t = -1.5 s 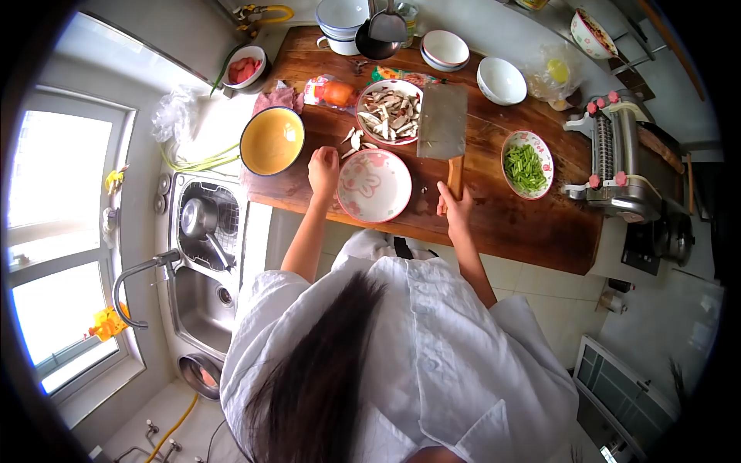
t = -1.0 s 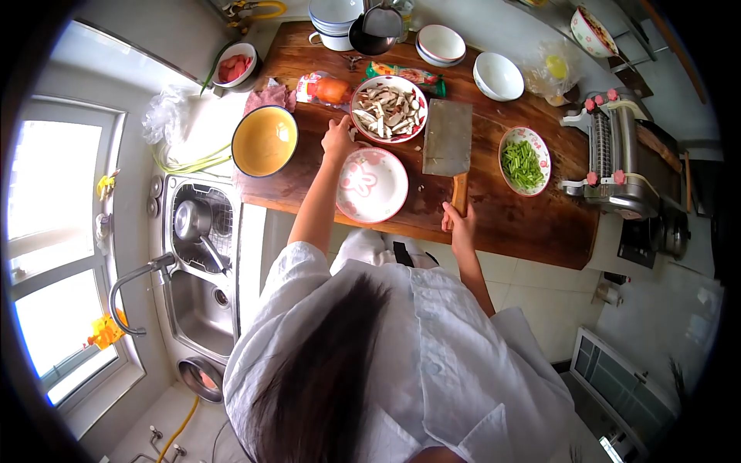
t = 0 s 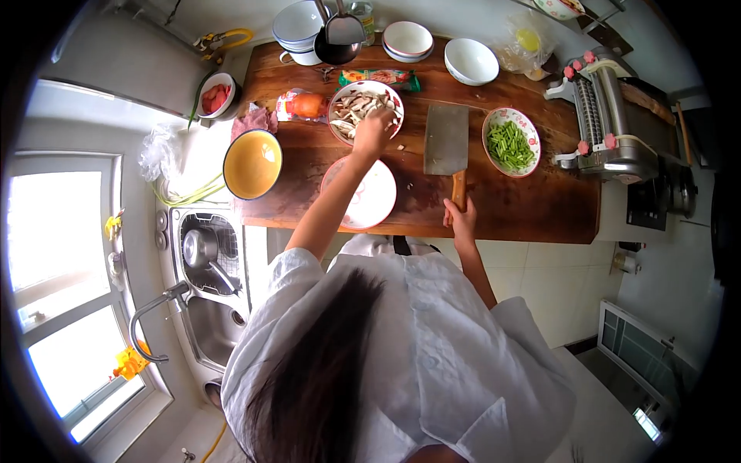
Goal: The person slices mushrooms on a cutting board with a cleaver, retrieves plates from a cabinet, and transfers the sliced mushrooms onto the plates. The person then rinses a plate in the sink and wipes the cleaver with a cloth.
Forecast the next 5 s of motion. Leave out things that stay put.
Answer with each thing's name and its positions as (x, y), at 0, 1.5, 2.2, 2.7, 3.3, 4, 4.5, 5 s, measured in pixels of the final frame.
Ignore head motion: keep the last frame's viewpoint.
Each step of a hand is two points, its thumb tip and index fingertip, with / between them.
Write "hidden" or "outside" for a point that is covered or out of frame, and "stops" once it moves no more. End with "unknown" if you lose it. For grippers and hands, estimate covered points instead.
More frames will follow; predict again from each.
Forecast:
pink-rimmed rabbit plate: (364, 193) (350, 197) (222, 340) (181, 354) (182, 351) (194, 360) (198, 357) (186, 369)
thin metal faucet lever: hidden hidden (168, 332) hidden hidden (175, 317) stops
left hand: (392, 131)/(395, 120) (317, 218)/(319, 219) (227, 366)/(223, 357) (189, 372)/(187, 366) (192, 369)/(190, 362) (195, 371)/(196, 368) (210, 369)/(207, 365) (202, 381)/(190, 381)
right hand: (446, 200)/(452, 200) (397, 209)/(402, 199) (204, 314)/(198, 309) (175, 321)/(175, 316) (177, 322)/(175, 319) (176, 317)/(176, 312) (179, 325)/(178, 325) (180, 348)/(174, 343)

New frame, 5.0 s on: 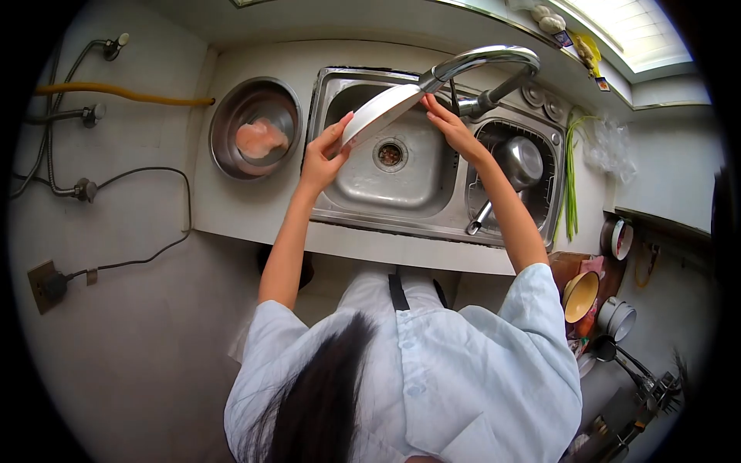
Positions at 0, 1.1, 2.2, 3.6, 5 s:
pink-rimmed rabbit plate: (381, 113) (485, 232) (540, 363) (537, 379) (538, 361)
bowl of sliced mushrooms: (564, 357) (564, 357) (564, 357) (486, 440) (481, 439)
left hand: (351, 149)/(350, 114) (434, 229)/(440, 210) (526, 337)/(532, 331) (487, 429)/(497, 427) (523, 340)/(526, 334)
right hand: (427, 116)/(424, 91) (486, 259)/(486, 242) (516, 370)/(517, 367) (472, 446)/(474, 443) (522, 371)/(523, 366)

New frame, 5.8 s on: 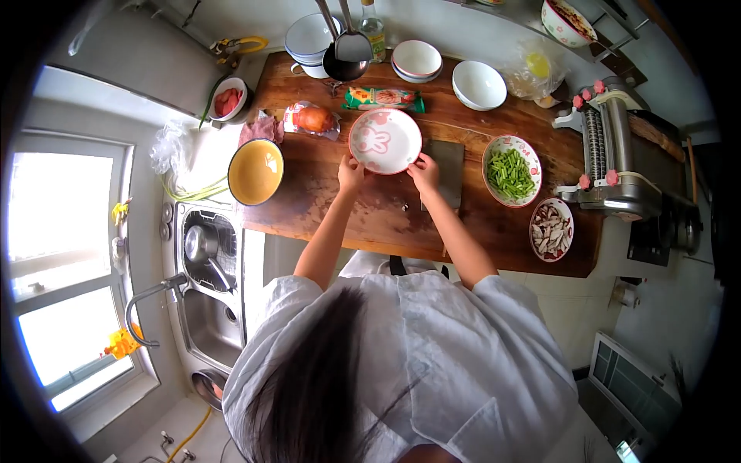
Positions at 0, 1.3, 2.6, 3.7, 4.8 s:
pink-rimmed rabbit plate: (386, 141) (287, 221) (242, 267) (408, 137) (403, 121)
left hand: (362, 163)/(357, 156) (281, 247)/(278, 240) (239, 288)/(240, 285) (378, 146)/(377, 144) (375, 130)/(375, 131)
right hand: (408, 164)/(415, 153) (323, 221)/(320, 210) (275, 274)/(275, 264) (428, 160)/(429, 157) (423, 145)/(424, 141)

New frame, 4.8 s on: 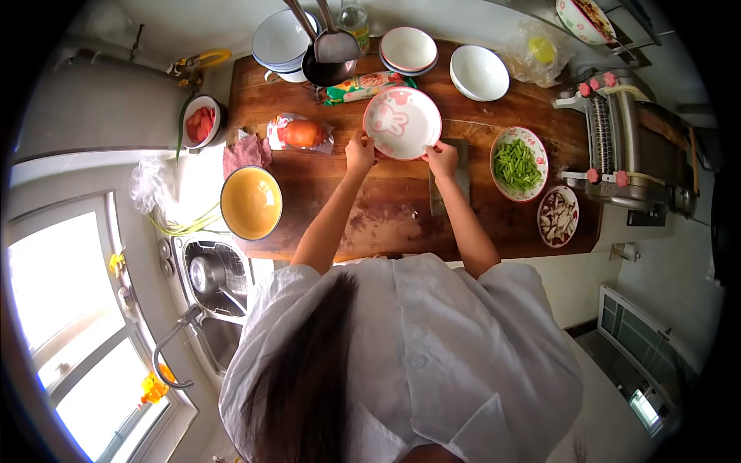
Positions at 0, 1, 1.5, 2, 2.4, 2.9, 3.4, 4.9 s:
yellow enamel bowl: (251, 203) (251, 203) (251, 203) (251, 203) (251, 203) (251, 203) (240, 211) (225, 234)
pink cloth: (247, 152) (247, 152) (247, 152) (247, 152) (247, 152) (247, 152) (247, 152) (297, 163)
small mushroom scrap: (415, 213) (407, 210) (321, 294) (351, 415) hidden hidden hidden hidden
left hand: (372, 136)/(372, 136) (362, 199)/(362, 194) (318, 304)/(319, 299) (351, 418)/(352, 417) (339, 397)/(338, 398) (296, 284)/(297, 284) (242, 235)/(244, 230) (290, 209)/(264, 192)
right hand: (426, 146)/(426, 140) (406, 214)/(407, 211) (323, 294)/(322, 290) (349, 422)/(349, 420) (335, 402)/(335, 400) (306, 261)/(305, 260) (270, 202)/(269, 193) (308, 169)/(298, 161)

